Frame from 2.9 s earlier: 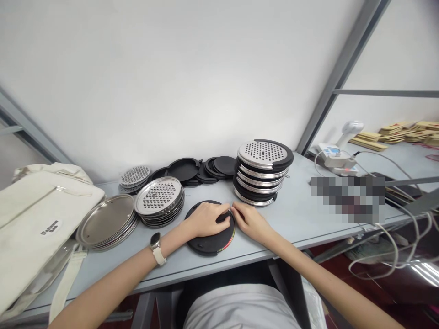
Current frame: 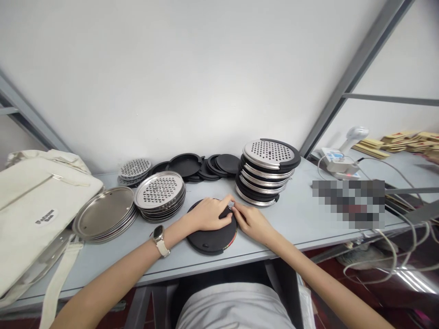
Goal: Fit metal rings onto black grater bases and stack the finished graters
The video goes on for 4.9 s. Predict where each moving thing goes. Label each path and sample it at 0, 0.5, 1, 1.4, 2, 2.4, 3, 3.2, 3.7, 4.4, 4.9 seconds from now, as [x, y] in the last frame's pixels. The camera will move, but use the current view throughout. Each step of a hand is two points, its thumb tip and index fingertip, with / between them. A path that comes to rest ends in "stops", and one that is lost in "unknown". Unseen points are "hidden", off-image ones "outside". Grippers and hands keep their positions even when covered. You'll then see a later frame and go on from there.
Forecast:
left hand: [230, 215]/[233, 203] [230, 215]/[228, 211] stops

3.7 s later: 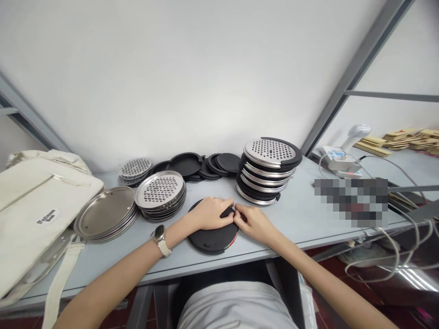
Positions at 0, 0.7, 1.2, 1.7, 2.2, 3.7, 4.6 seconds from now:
left hand: [233, 215]/[229, 212] [231, 215]/[229, 212] [232, 214]/[230, 209] [229, 206]/[225, 196] [229, 211]/[225, 210] [228, 215]/[227, 213] [229, 215]/[227, 212]

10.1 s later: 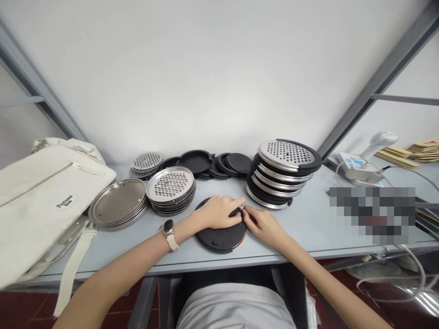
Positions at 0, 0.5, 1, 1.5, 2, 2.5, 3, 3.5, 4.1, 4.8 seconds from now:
left hand: [240, 215]/[240, 209] [240, 214]/[239, 208] [240, 214]/[238, 208] [240, 214]/[239, 209] [240, 213]/[238, 208] [240, 212]/[239, 206] [240, 212]/[239, 208] [240, 211]/[238, 206] [240, 212]/[241, 200] [240, 216]/[242, 209]

